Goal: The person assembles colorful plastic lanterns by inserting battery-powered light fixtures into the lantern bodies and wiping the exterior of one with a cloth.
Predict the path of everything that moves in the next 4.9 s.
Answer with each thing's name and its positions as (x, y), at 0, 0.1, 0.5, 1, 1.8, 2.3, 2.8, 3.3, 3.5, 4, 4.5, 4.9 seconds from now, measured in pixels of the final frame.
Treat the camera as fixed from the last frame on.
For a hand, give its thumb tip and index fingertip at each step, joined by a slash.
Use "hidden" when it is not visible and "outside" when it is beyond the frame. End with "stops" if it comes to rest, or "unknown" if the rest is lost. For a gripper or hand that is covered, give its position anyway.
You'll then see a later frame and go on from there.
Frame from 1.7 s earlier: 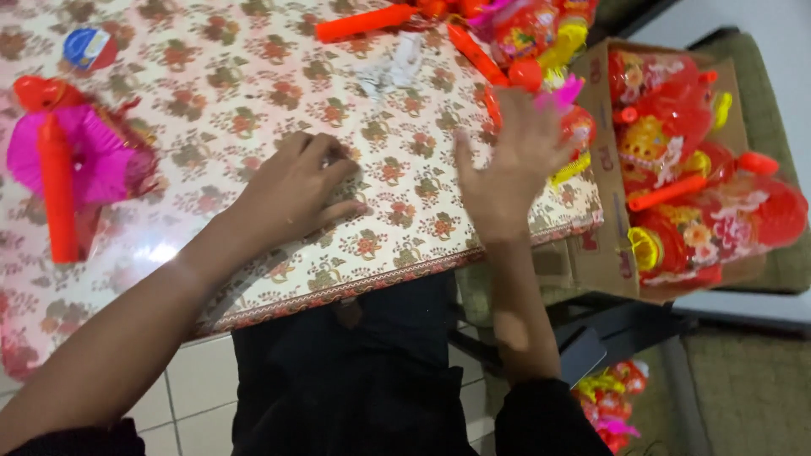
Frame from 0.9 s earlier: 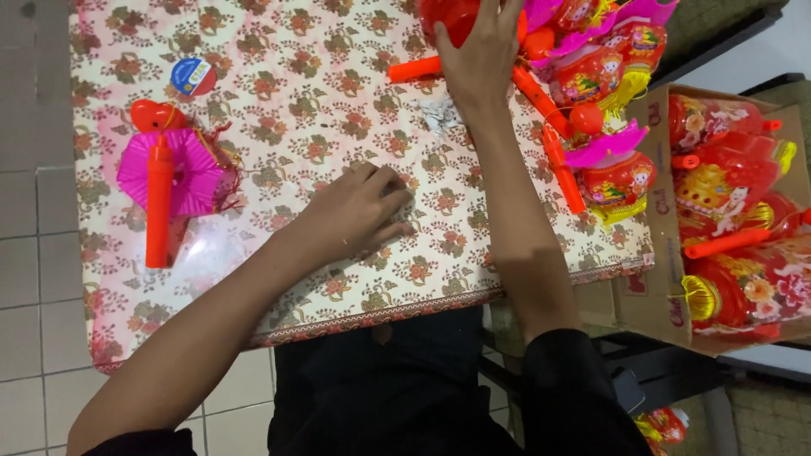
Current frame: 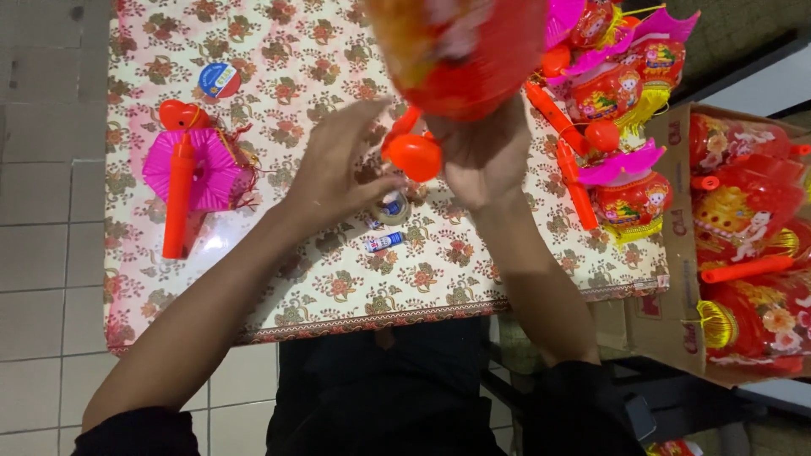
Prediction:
large red cylindrical lantern: (456, 44) (476, 43) (452, 27) (381, 63) (368, 80) stops
orange lantern handle tube: (400, 129) (400, 134) (343, 128) (312, 161) (316, 131) (328, 143) (322, 140) (325, 141) (335, 142) (334, 152) (334, 125) (343, 141)
orange handle cap on a wire: hidden hidden (355, 129) (363, 159) (373, 137) (388, 147) (379, 142) (381, 145) (388, 145) (385, 155) (416, 121) (395, 136)
left hand: (409, 186)/(390, 101) (400, 174)/(398, 124) (368, 138)/(361, 120) (378, 168)/(379, 124) (360, 136)/(362, 105) (374, 153)/(368, 126) (371, 153)/(355, 126) (367, 146)/(368, 126) (372, 148)/(372, 128) (362, 134)/(352, 165) (327, 111)/(351, 117) (347, 149)/(353, 132)
right hand: (496, 73)/(465, 46) (509, 76)/(476, 41) (493, 61)/(531, 29) (427, 111)/(456, 86) (379, 150)/(378, 124) (383, 158)/(395, 136) (386, 155)/(394, 128) (387, 153)/(388, 129) (382, 165)/(388, 117) (381, 159)/(384, 139) (414, 124)/(425, 103) (389, 141)/(395, 116)

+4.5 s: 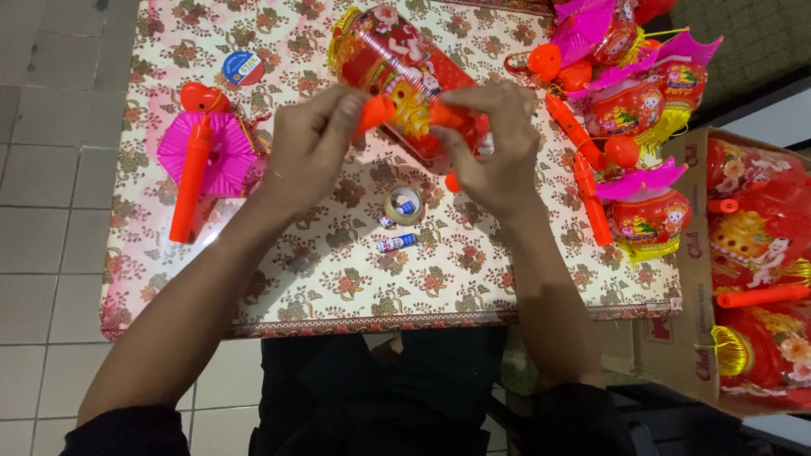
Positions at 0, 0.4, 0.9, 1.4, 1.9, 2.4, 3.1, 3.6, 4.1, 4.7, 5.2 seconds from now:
orange lantern handle tube: (355, 118) (366, 131) (357, 104) (356, 89) (361, 110) (376, 135) (315, 74) (359, 150) (383, 142) (388, 149) (351, 114)
orange handle cap on a wire: (444, 114) (418, 130) (394, 140) (399, 141) (399, 141) (399, 141) (399, 141) (399, 141) hidden hidden (395, 141)
blue and white battery: (399, 212) (399, 212) (399, 212) (398, 214) (444, 115) (433, 142) hidden hidden hidden hidden hidden
blue and white battery: (397, 242) (397, 242) (397, 242) (397, 242) (397, 242) (397, 242) (397, 242) (426, 148) (433, 145) (418, 153) (370, 116)
left hand: (352, 99)/(374, 110) (372, 136)/(380, 119) (360, 115)/(367, 88) (360, 99)/(363, 75) (377, 116)/(376, 97) (396, 145)/(406, 122) (318, 86)/(315, 61) (353, 138)/(356, 131) (383, 148)/(384, 123) (398, 148)/(401, 130) (359, 118)/(359, 103)
right hand: (437, 122)/(451, 99) (409, 138)/(417, 113) (392, 196)/(394, 185) (401, 233)/(399, 218) (440, 111)/(463, 82) (417, 143)/(412, 126) (402, 269)/(387, 237) (431, 150)/(451, 127) (432, 162)/(498, 149) (412, 168)/(423, 150) (403, 162)/(402, 135)

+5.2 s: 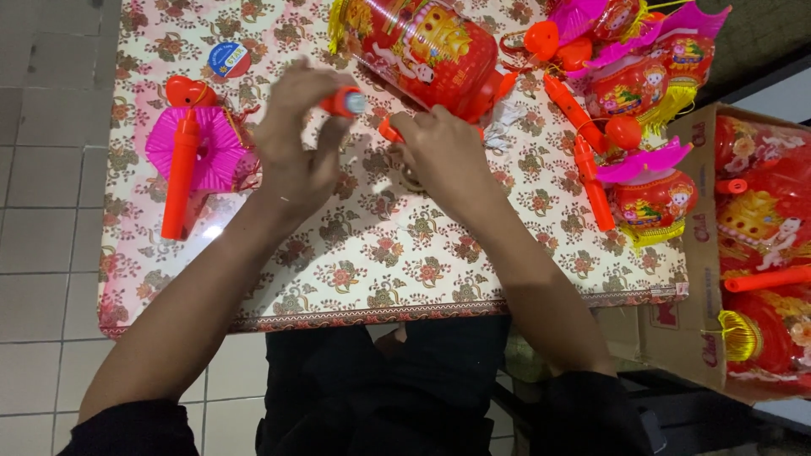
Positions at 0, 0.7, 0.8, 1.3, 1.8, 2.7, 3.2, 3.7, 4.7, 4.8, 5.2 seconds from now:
orange lantern handle tube: (337, 101) (354, 122) (351, 123) (350, 146) (355, 138) (354, 136) (358, 135) (362, 123) (365, 115) (368, 119) (373, 114)
orange handle cap on a wire: (389, 129) (400, 113) (397, 116) (393, 135) (404, 131) (403, 128) (407, 128) (412, 117) (419, 113) stops
left hand: (346, 105)/(345, 90) (371, 124)/(378, 102) (366, 126)/(375, 110) (358, 133)/(373, 154) (379, 156)/(385, 128) (382, 156)/(360, 150) (371, 154)/(371, 127) (372, 138)/(373, 117) (373, 126)/(375, 100) (380, 125)/(382, 99) (369, 118)/(376, 101)
right hand: (398, 151)/(396, 123) (422, 118)/(407, 103) (421, 121)/(403, 108) (394, 148)/(386, 131) (403, 135)/(398, 120) (401, 135)/(398, 114) (398, 135)/(398, 115) (408, 129)/(408, 106) (414, 119)/(420, 105) (424, 111)/(423, 114) (418, 122)/(422, 100)

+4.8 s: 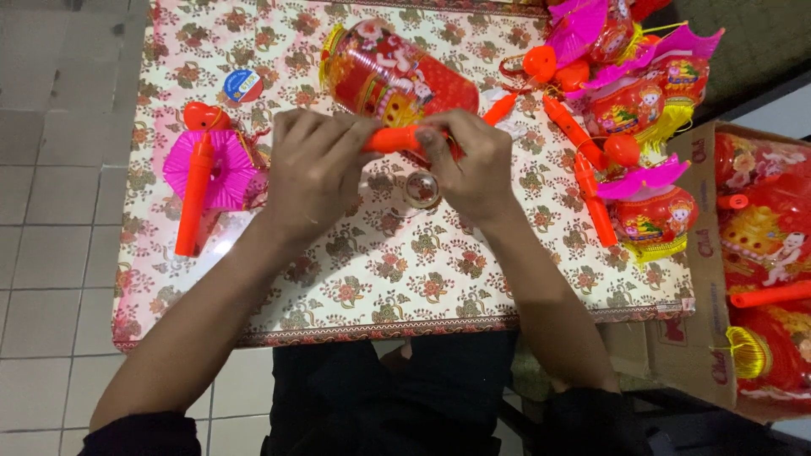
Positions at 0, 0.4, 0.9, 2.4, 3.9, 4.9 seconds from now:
large red cylindrical lantern: (399, 79) (399, 79) (413, 99) (461, 133) (471, 124) (451, 127)
orange lantern handle tube: (367, 139) (373, 135) (374, 125) (323, 114) (340, 106) (329, 101)
orange handle cap on a wire: (419, 137) (422, 133) (402, 116) (324, 61) (352, 57) (338, 60)
left hand: (380, 145)/(381, 120) (369, 139)/(375, 122) (370, 145)/(364, 118) (313, 107)/(342, 136) (331, 116)/(366, 112) (318, 118)/(341, 141)
right hand: (421, 131)/(421, 133) (416, 142)/(419, 120) (512, 78)/(479, 82) (554, 76)/(457, 43) (552, 68)/(460, 47) (538, 70)/(451, 50)

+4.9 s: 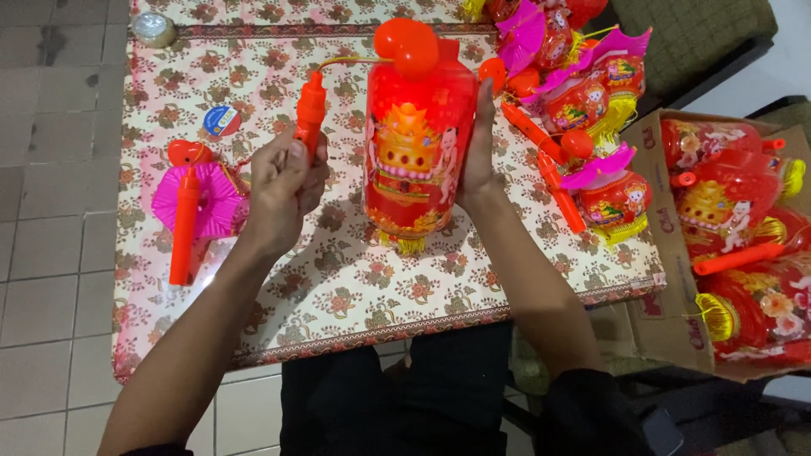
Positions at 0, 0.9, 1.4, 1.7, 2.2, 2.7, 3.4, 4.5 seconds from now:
large red cylindrical lantern: (418, 139) (408, 141) (408, 140) (415, 136) (440, 90) (442, 101) (502, 149) (502, 149)
orange lantern handle tube: (308, 127) (309, 132) (293, 134) (304, 136) (287, 135) (304, 156) (321, 170) (314, 185)
orange handle cap on a wire: (313, 91) (313, 94) (294, 93) (311, 100) (317, 117) (340, 144) (365, 161) (363, 174)
left hand: (300, 142)/(322, 161) (297, 136)/(332, 147) (279, 126)/(312, 157) (300, 137)/(331, 144) (310, 139)/(289, 115) (325, 158)/(306, 150) (356, 161)/(345, 152) (339, 188)/(336, 182)
right hand: (486, 84)/(413, 74) (491, 78)/(412, 71) (479, 97)/(416, 69) (475, 103)/(448, 72) (410, 124)/(478, 34) (406, 132)/(465, 52) (355, 177)/(356, 149) (352, 190)/(365, 166)

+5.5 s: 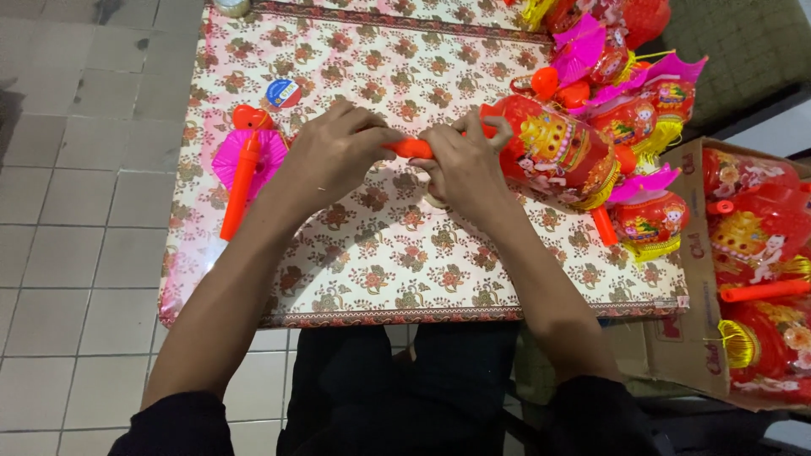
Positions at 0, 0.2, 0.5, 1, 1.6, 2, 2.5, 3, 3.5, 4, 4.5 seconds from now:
orange lantern handle tube: (380, 147) (384, 153) (384, 146) (386, 152) (388, 157) (386, 161) (391, 163) (397, 149) (409, 148) (386, 112) (390, 136)
orange handle cap on a wire: (422, 149) (423, 154) (427, 150) (430, 151) (428, 154) (420, 160) (433, 154) (431, 143) (413, 146) (393, 149) hidden
blue and white battery: hidden hidden hidden hidden hidden hidden (420, 155) (419, 147) (435, 143) (447, 186) (435, 204)
left hand: (396, 156)/(396, 141) (384, 138)/(385, 139) (389, 160)/(386, 140) (402, 167)/(386, 146) (413, 164)/(392, 149) (416, 164)/(392, 157) (401, 142)/(383, 177) (408, 148)/(404, 149) (417, 146)/(416, 148) (381, 106)/(387, 119) (416, 139)/(406, 128)
right hand: (411, 164)/(426, 141) (410, 163)/(428, 144) (412, 167)/(426, 141) (428, 158)/(424, 140) (423, 153)/(425, 143) (414, 168)/(412, 142) (416, 154)/(418, 143) (427, 159)/(424, 121) (430, 146)/(434, 133) (454, 171)/(456, 174) (438, 162)/(447, 166)

